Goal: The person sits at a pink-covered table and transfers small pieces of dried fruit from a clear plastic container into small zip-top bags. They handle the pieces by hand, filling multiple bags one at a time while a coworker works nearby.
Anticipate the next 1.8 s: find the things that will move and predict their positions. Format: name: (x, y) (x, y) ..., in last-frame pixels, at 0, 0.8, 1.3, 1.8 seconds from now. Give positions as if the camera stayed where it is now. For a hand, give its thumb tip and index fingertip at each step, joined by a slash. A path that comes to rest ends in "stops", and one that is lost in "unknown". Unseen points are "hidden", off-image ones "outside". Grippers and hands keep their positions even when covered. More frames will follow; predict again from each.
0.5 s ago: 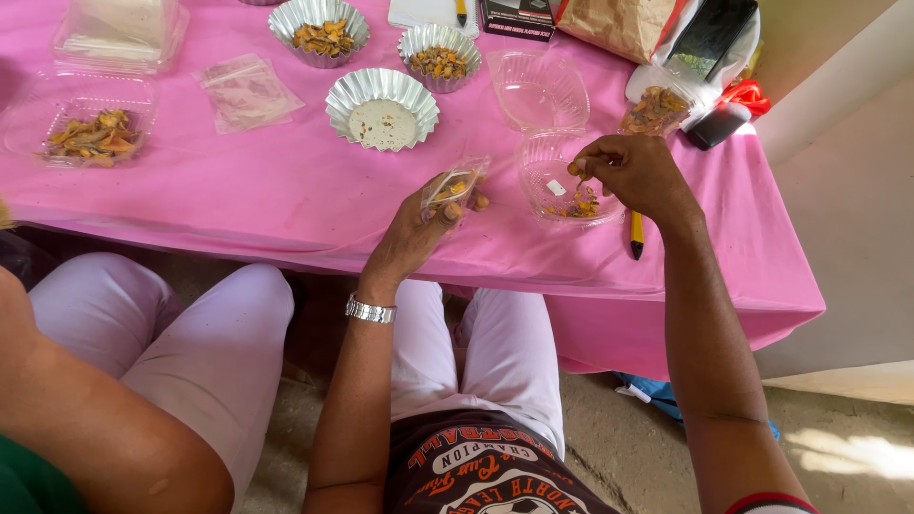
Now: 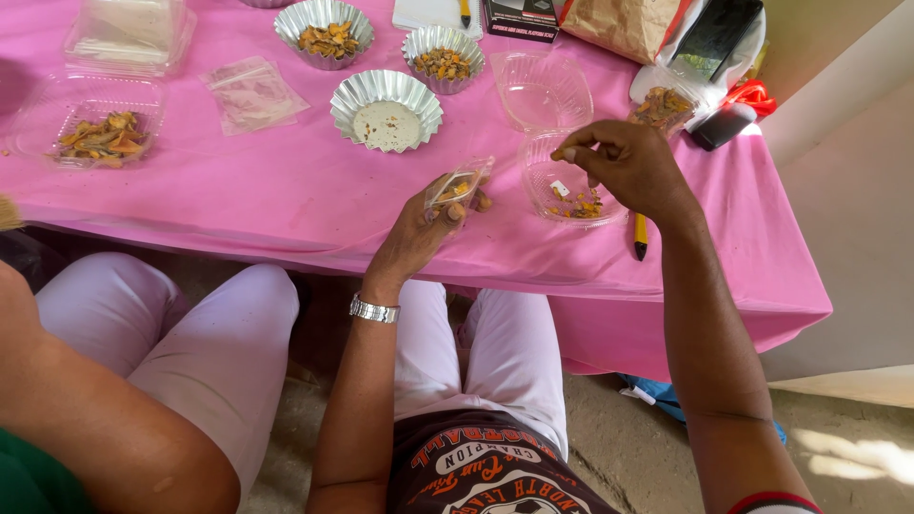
small dried fruit piece: (566, 154) (463, 174) hidden hidden
right hand: (571, 157)/(565, 145) (470, 169)/(467, 166) (556, 140)/(549, 135) (566, 193)/(572, 195)

